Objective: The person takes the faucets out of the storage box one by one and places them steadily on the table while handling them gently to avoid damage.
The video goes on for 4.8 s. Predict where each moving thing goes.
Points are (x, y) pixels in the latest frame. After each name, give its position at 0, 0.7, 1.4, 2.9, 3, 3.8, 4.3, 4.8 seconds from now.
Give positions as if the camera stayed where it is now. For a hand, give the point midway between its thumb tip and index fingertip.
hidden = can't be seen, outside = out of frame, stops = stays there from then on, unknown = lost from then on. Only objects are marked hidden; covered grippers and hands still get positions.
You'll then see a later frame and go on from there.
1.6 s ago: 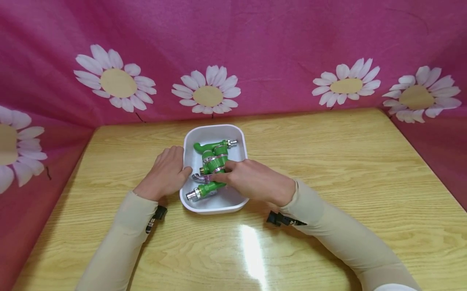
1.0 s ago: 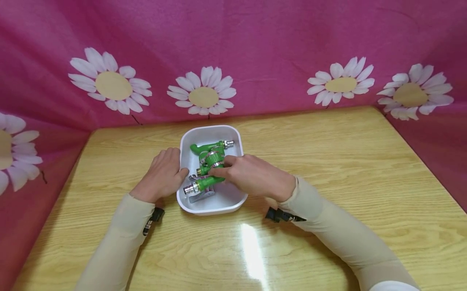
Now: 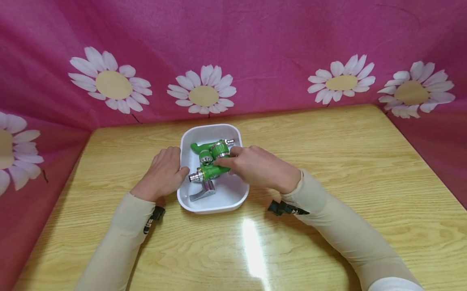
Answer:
green plastic faucet with chrome nozzle: (215, 170) (218, 166) (222, 162) (233, 148) (234, 147) (241, 143) (244, 141) (249, 135)
right hand: (226, 170) (230, 166) (232, 161) (241, 150) (241, 149) (244, 146) (247, 146) (250, 140)

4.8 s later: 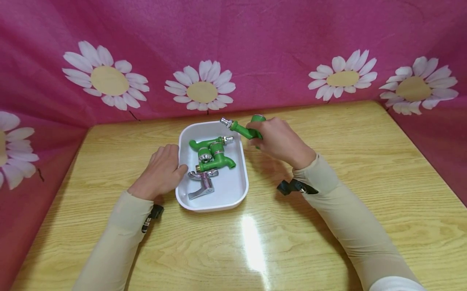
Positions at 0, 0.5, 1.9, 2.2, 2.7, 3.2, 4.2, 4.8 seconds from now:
green plastic faucet with chrome nozzle: (248, 133) (251, 132) (255, 133) (254, 136) (252, 140) (251, 143) stops
right hand: (250, 138) (252, 136) (256, 138) (255, 140) (254, 146) (254, 149) stops

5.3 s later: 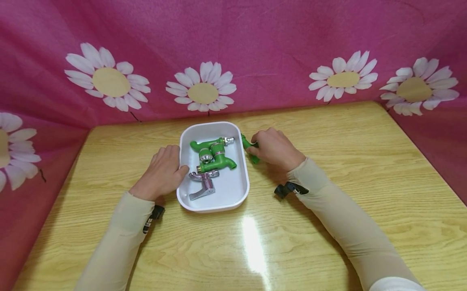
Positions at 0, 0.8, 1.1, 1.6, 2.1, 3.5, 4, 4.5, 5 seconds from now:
right hand: (253, 151) (252, 142) (252, 141) (248, 140) (243, 145) (228, 167) (225, 173) (222, 178) (218, 183)

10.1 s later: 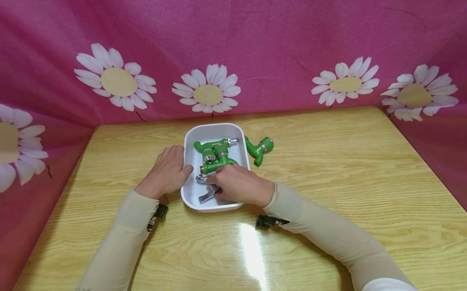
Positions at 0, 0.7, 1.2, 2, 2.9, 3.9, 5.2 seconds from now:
chrome faucet with lever handle: (214, 184) (215, 185) (214, 185) (215, 183) (216, 180) (216, 177) (220, 175)
right hand: (217, 189) (218, 190) (218, 190) (219, 190) (219, 183) (220, 182) (224, 179)

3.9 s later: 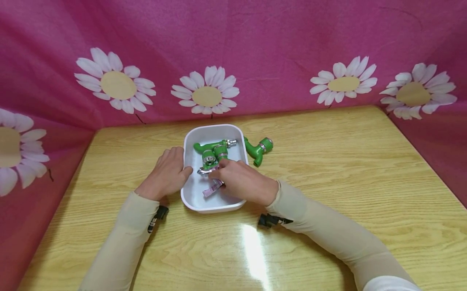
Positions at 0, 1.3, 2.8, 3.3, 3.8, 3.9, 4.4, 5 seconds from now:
chrome faucet with lever handle: (216, 178) (220, 175) (231, 158) (235, 156) (239, 152) (240, 151) (244, 148) (249, 142)
right hand: (220, 183) (224, 180) (235, 166) (238, 163) (241, 160) (241, 159) (246, 156) (248, 152)

